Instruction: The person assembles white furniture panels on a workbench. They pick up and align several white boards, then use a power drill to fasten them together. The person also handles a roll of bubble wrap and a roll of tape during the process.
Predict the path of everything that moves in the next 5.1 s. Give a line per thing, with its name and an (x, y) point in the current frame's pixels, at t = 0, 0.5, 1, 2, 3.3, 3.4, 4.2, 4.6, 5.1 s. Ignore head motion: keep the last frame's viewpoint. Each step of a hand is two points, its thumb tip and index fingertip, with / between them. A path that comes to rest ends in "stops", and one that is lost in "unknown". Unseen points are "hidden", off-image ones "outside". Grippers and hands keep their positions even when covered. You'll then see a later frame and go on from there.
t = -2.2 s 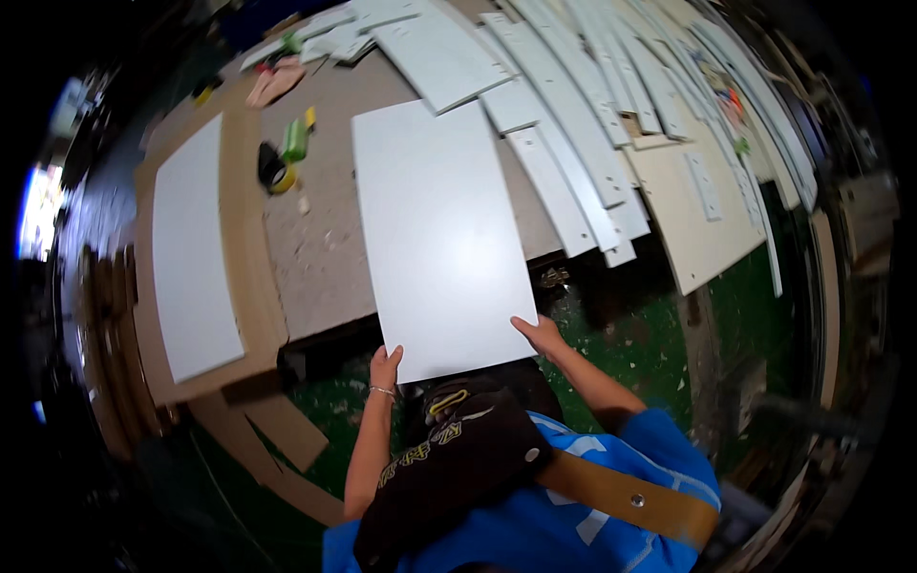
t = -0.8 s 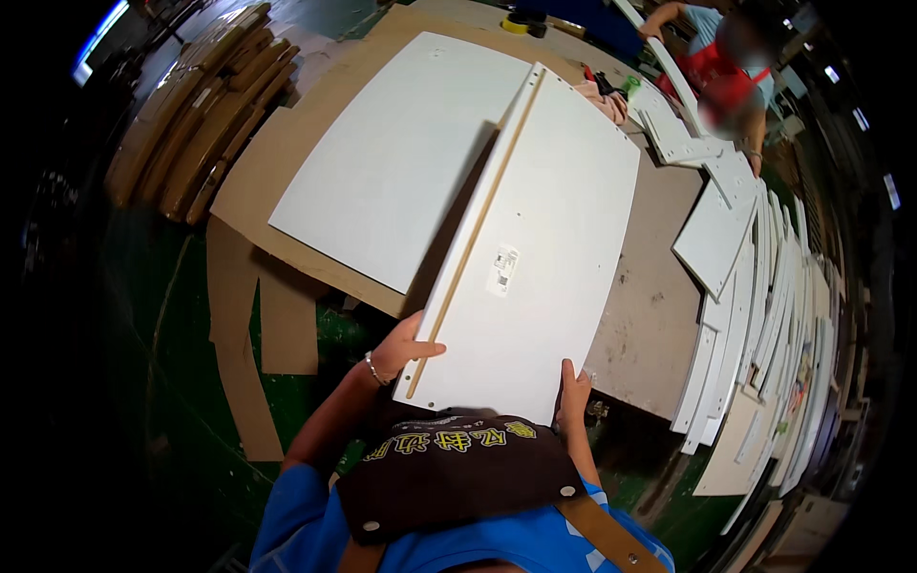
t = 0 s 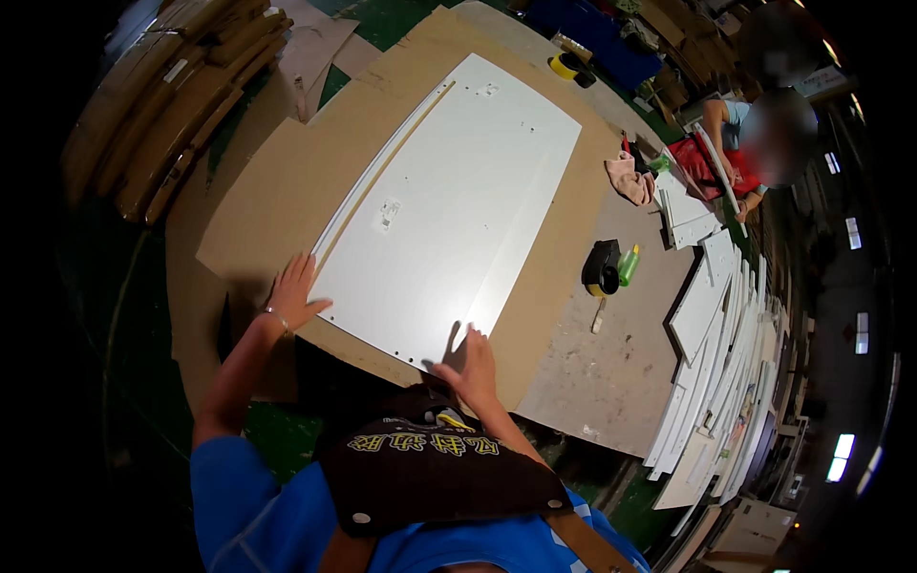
large white grooved panel: (423, 229) (427, 221) (418, 216) (440, 212) stops
left hand: (324, 306)/(312, 259) (304, 314)/(308, 271) (286, 305)/(296, 267) (501, 377)/(509, 347) (592, 416)/(598, 402) (592, 415)/(597, 402) (598, 435)/(604, 423) (618, 444)/(622, 435) (569, 441)/(567, 435)
right hand: (438, 367)/(473, 327) (407, 369)/(436, 327) (401, 370)/(422, 331) (578, 395)/(595, 389) (639, 455)/(643, 461) (641, 455)/(647, 461) (657, 452)/(671, 449) (644, 435)/(663, 430) (637, 464)/(650, 458)

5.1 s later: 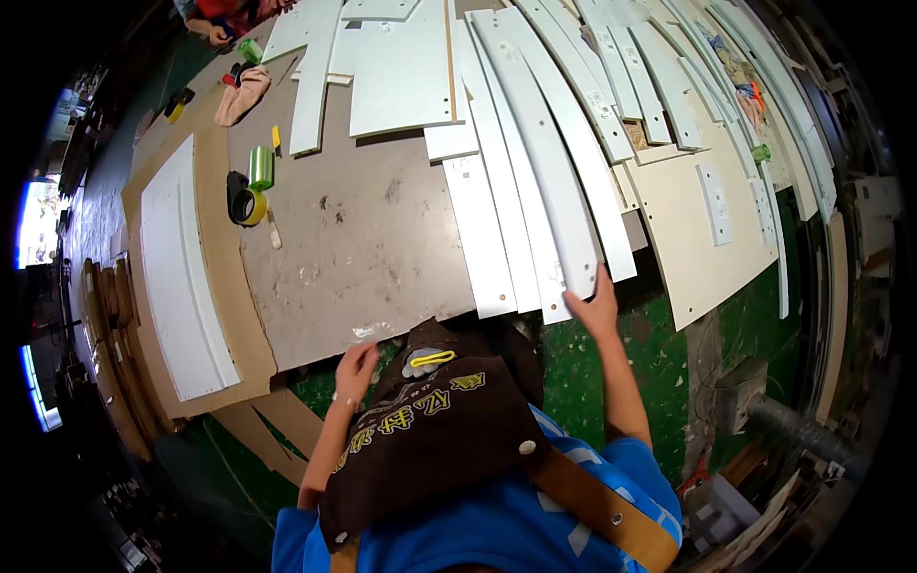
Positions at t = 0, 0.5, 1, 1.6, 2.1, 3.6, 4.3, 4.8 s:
narrow white board with label: (523, 179) (523, 179) (510, 171) (470, 169) (441, 186) (239, 262) (230, 251) (218, 254)
left hand: (373, 356)/(373, 348) (396, 436)/(396, 440) (408, 369)/(409, 373) (402, 378)/(404, 382) (407, 445)/(411, 448) (257, 386)/(264, 382) (248, 379)/(260, 379) (239, 382)/(249, 381)
right hand: (572, 294)/(601, 266) (587, 292)/(578, 292) (556, 305)/(544, 300) (486, 293)/(480, 268) (453, 304)/(457, 272) (250, 348)/(246, 323) (251, 362)/(245, 328) (319, 330)/(320, 312)

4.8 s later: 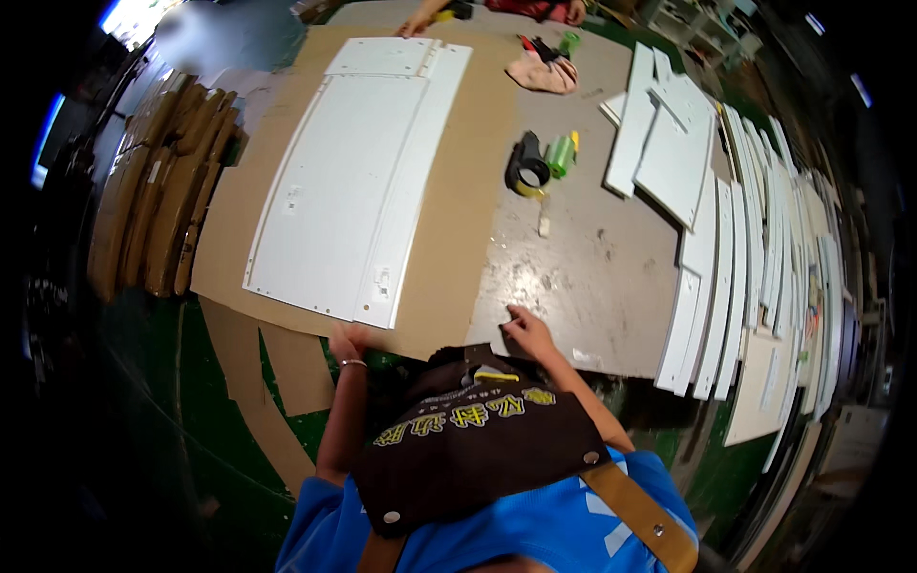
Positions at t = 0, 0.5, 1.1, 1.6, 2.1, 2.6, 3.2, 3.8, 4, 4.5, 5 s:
black handheld barcode scanner: (545, 49) (545, 49) (545, 49) (545, 49) (545, 49) (545, 49) (547, 59) (593, 123) (599, 132) (477, 254) (441, 274)
pink cloth: (542, 73) (542, 73) (542, 73) (542, 73) (542, 73) (542, 73) (531, 80) (561, 104) (545, 99) stops
left hand: (334, 312)/(349, 319) (317, 300)/(326, 305) (312, 299)/(319, 305) (309, 305)/(317, 311) (317, 342)/(326, 339) (398, 316)/(392, 306) (463, 248)/(452, 229) (460, 238)/(451, 217) (466, 240)/(451, 213) (481, 291)/(477, 281) (381, 329)/(389, 327)
right hand: (509, 327)/(512, 309) (551, 336)/(549, 325) (545, 325)/(539, 324) (552, 319)/(547, 319) (666, 216)/(653, 221) (649, 190)/(643, 194) (547, 68)/(549, 67) (576, 121)/(589, 112) (600, 116)/(593, 117) (538, 226)/(503, 235) (433, 269)/(438, 276)

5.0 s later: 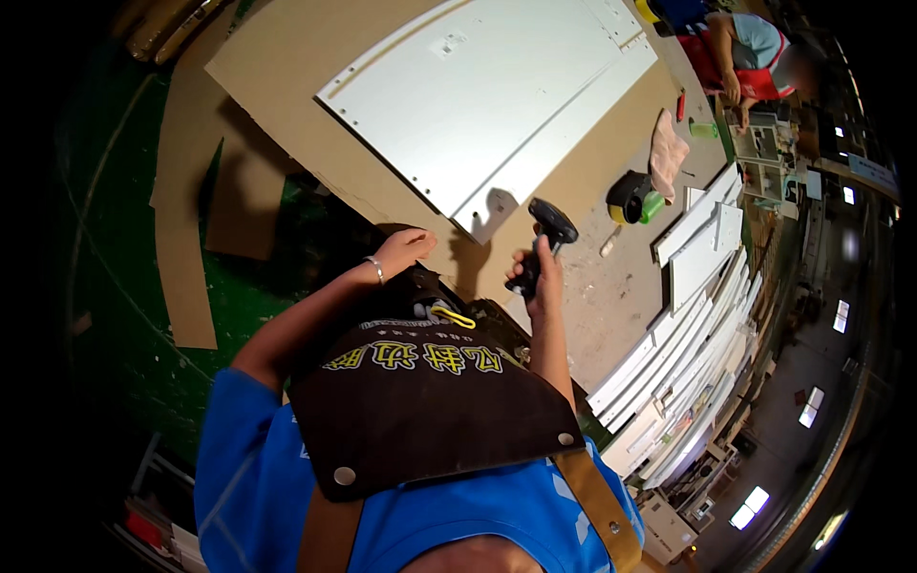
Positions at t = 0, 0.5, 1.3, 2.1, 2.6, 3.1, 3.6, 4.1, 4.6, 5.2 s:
large white grooved panel: (466, 86) (466, 86) (466, 86) (466, 86) (466, 86) (466, 86) (466, 86) (466, 86) (466, 86) (495, 62)
black handheld barcode scanner: (542, 244) (544, 244) (553, 249) (538, 239) (551, 195) (565, 127) (499, 64) (557, 44) (636, 36) (636, 36)
left hand: (440, 248)/(442, 247) (480, 220)/(470, 235) (455, 212)/(443, 231) (446, 210)/(442, 230) (404, 175)/(398, 202) (370, 140)/(371, 148) (383, 142)/(380, 157) (373, 145)/(372, 160) (355, 170)/(347, 184) (349, 172)/(343, 184)
right hand: (545, 238)/(535, 241) (556, 235)/(535, 234) (562, 239)/(533, 242) (538, 232)/(516, 243) (552, 187)/(524, 189) (578, 112)/(538, 115) (516, 43)/(488, 63) (578, 35)/(546, 42) (653, 34)/(630, 31) (650, 36)/(628, 32)

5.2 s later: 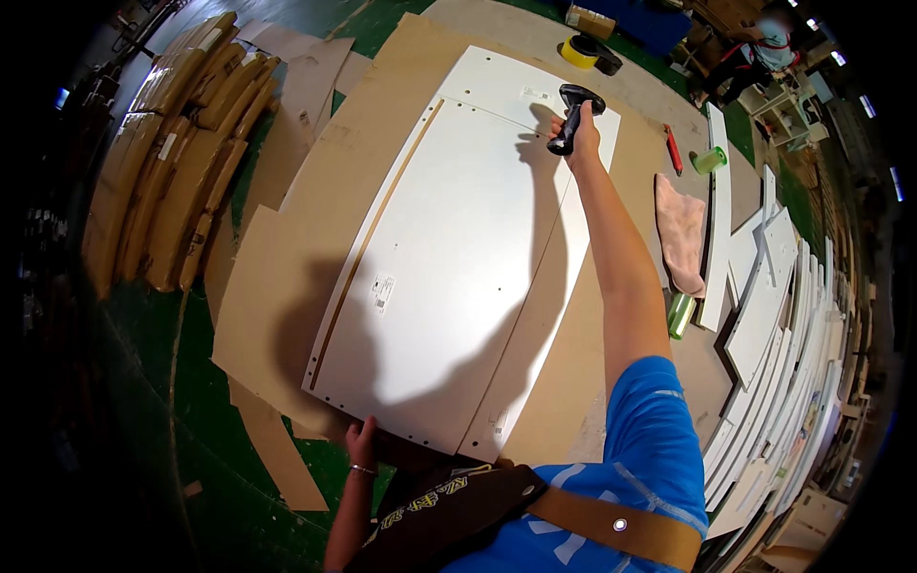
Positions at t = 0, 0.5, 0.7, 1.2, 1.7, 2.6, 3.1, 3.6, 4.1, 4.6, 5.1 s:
large white grooved panel: (441, 265) (380, 331) (350, 372) (335, 455) (345, 439) (360, 372) (379, 332) (421, 302) (442, 295) stops
narrow white board with label: (552, 279) (552, 279) (552, 279) (552, 279) (540, 301) (609, 289) stops
small white grooved panel: (509, 89) (509, 89) (509, 89) (509, 89) (509, 89) (517, 94) (493, 77) (492, 79) (481, 78) (552, 104) (639, 281)
black handheld barcode scanner: (573, 116) (601, 248) (585, 276) (547, 317) (542, 262) (593, 162) (511, 119) (579, 152) (544, 82) (610, 135) (646, 358)
left hand: (370, 418)/(371, 427) (288, 462)/(295, 457) (276, 495)/(285, 486) (277, 551)/(294, 554) (285, 543)/(301, 546) (275, 491)/(291, 496) (286, 456)/(302, 448) (305, 416)/(308, 437) (476, 138)/(456, 116) (534, 121)/(534, 121) (586, 311)/(593, 290)
right hand: (587, 103)/(564, 113) (619, 236)/(587, 239) (605, 262)/(573, 269) (561, 300)/(533, 312) (526, 290)/(564, 268) (577, 156)/(584, 159) (501, 134)/(518, 128) (572, 143)/(569, 145) (543, 82)/(545, 86) (606, 132)/(592, 129) (637, 365)/(637, 350)

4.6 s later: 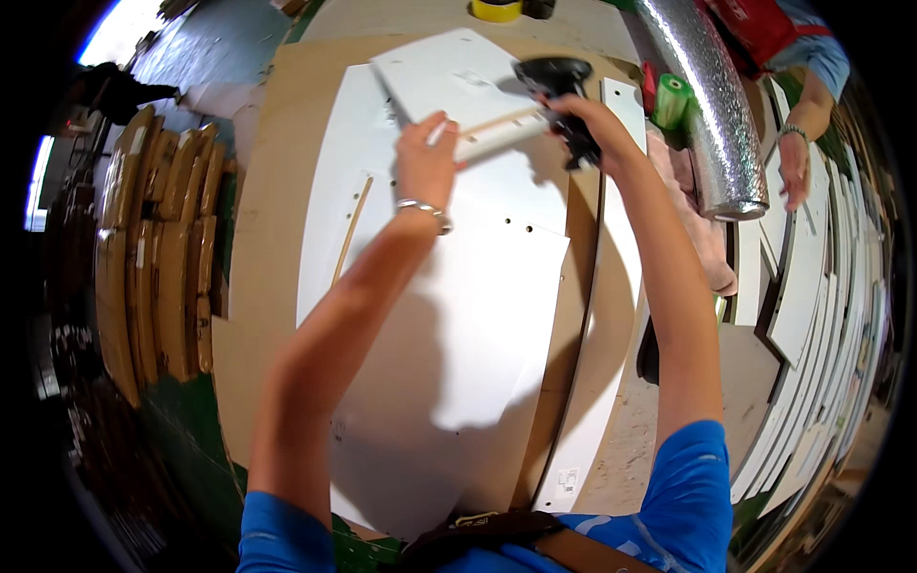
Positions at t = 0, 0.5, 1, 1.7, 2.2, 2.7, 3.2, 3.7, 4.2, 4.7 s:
large white grooved panel: (437, 358) (437, 358) (437, 358) (437, 358) (437, 358) (437, 358) (437, 358) (406, 336) (426, 357) (405, 340)
narrow white board with label: (613, 301) (613, 301) (613, 301) (613, 301) (613, 301) (613, 301) (613, 301) (613, 301) (623, 254) (624, 251)
small white grooved panel: (461, 95) (637, 326) (597, 358) (581, 352) (588, 350) (534, 202) (434, 101) (439, 94) stops
black handheld barcode scanner: (565, 105) (665, 395) (616, 303) (432, 115) (470, 123) (723, 370) (651, 381) (606, 383) (609, 362) (606, 374)
left hand: (450, 123)/(454, 120) (578, 362)/(583, 334) (547, 364)/(550, 344) (557, 365)/(559, 348) (553, 371)/(550, 356) (483, 253)/(496, 251) (449, 142)/(451, 153) (303, 394)/(290, 384) (309, 402)/(308, 397) (309, 393)/(309, 390)
right hand: (556, 103)/(538, 102) (653, 408)/(655, 385) (614, 297)/(594, 284) (410, 100)/(419, 118) (462, 97)/(452, 118) (744, 385)/(714, 332) (649, 392)/(638, 364) (593, 400)/(613, 379) (588, 385)/(614, 367) (585, 394)/(613, 375)

